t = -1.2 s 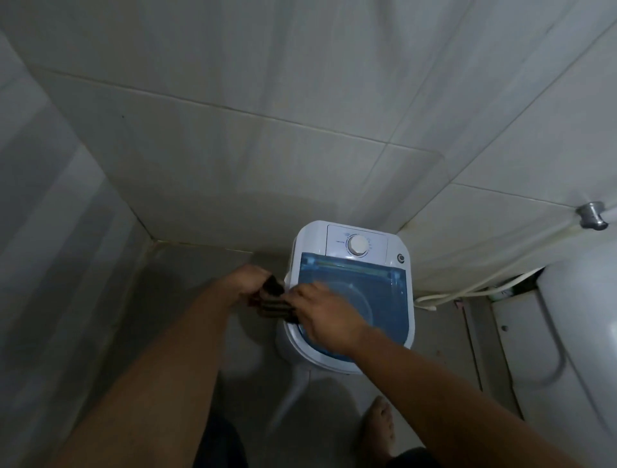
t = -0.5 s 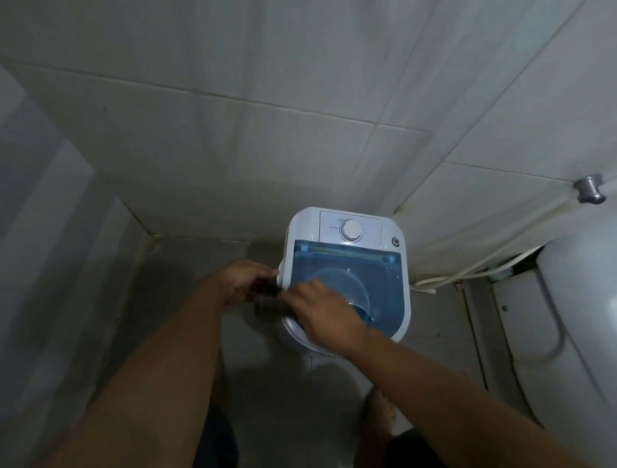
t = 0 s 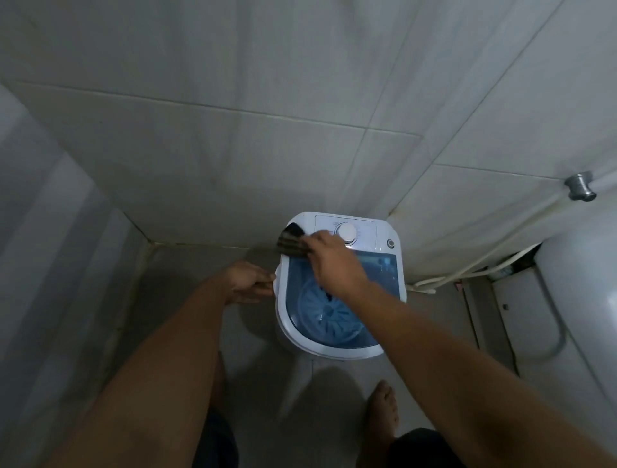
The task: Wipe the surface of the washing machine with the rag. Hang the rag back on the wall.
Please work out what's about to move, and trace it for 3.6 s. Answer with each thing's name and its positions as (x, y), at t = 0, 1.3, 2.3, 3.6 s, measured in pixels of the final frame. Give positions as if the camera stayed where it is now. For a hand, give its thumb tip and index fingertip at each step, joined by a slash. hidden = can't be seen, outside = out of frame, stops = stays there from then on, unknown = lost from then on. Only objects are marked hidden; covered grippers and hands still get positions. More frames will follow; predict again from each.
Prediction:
dark plaid rag: (293, 241) (518, 350) hidden hidden
right hand: (314, 254)/(305, 236) (536, 383)/(580, 268) unknown

